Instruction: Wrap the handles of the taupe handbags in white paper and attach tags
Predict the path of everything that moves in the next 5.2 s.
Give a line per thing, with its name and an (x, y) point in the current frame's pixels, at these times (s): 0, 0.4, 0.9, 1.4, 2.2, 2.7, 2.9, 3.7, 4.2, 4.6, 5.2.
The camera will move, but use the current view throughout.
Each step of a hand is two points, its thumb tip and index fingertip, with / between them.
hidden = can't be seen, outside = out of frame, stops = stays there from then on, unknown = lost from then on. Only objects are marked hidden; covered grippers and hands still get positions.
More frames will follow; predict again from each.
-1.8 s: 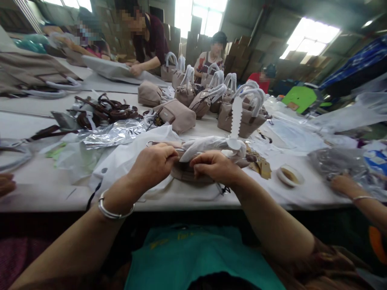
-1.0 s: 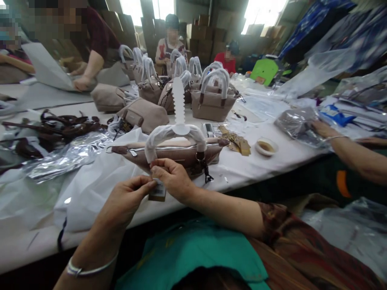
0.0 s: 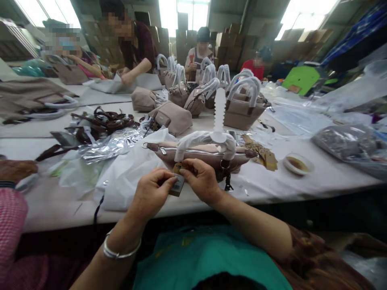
taupe handbag with wrapped handles: (203, 159) (203, 159) (203, 159) (203, 159) (202, 163) (203, 163) (202, 163) (203, 162) (199, 158) (201, 165) (206, 166)
brown cardboard hang tag: (177, 182) (178, 180) (182, 180) (182, 183) (181, 172) (184, 174) (185, 175) hidden hidden (181, 173) (181, 173)
left hand: (176, 178)/(176, 182) (175, 177)/(175, 181) (184, 176)/(180, 181) (184, 177)/(179, 183) (175, 180)/(174, 185) (180, 171)/(186, 169) (181, 171)/(185, 171) (179, 172)/(182, 176) (183, 169)/(186, 161) (213, 190)/(215, 177) (225, 190)/(219, 181)
right hand: (182, 170)/(181, 164) (184, 166)/(182, 166) (186, 166)/(184, 167) (184, 165)/(183, 169) (185, 162)/(189, 173) (186, 163)/(190, 170) (186, 164)/(189, 170) (186, 164)/(189, 171) (199, 173)/(193, 169) (233, 178)/(233, 174) (234, 180)/(229, 182)

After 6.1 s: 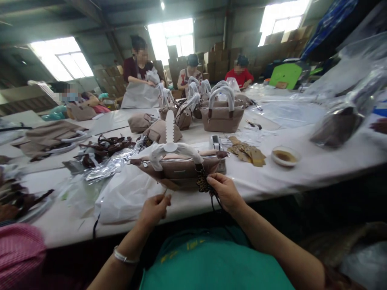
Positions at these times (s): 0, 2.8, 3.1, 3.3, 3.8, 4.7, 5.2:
dark knotted bag charm: (203, 184) hidden hidden (197, 184) (194, 178) (199, 179) (199, 183)
white wrapping paper sheet: hidden outside (276, 222) (224, 200) (211, 207) (218, 201) (205, 197)
right hand: (206, 178)/(207, 180) outside (304, 191)/(306, 195) (234, 168)/(237, 171) (217, 187)/(215, 185) (218, 182)/(215, 184) (208, 179)/(204, 178)

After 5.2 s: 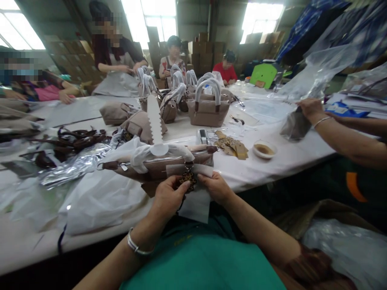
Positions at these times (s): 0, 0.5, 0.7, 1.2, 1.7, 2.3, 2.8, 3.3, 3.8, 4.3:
white wrapping paper sheet: (195, 195) (191, 192) (189, 194) (194, 199) (190, 206) (190, 204) (185, 203) (181, 195) (177, 188) (177, 187)
left hand: (191, 182)/(188, 181) (179, 185)/(179, 181) (167, 182)/(170, 180) (186, 179)/(190, 181) (189, 182)/(193, 182) (189, 179)/(191, 182) (189, 182)/(189, 187) (184, 177)/(185, 181) (179, 170)/(178, 174) (180, 169)/(180, 173)
right hand: (198, 176)/(193, 175) (189, 177)/(188, 168) (190, 178)/(189, 169) (191, 179)/(190, 172) (189, 178)/(190, 174) (198, 180)/(203, 185) (192, 183)/(188, 181) (221, 165)/(217, 162) (205, 148)/(206, 152) (205, 160)/(205, 162)

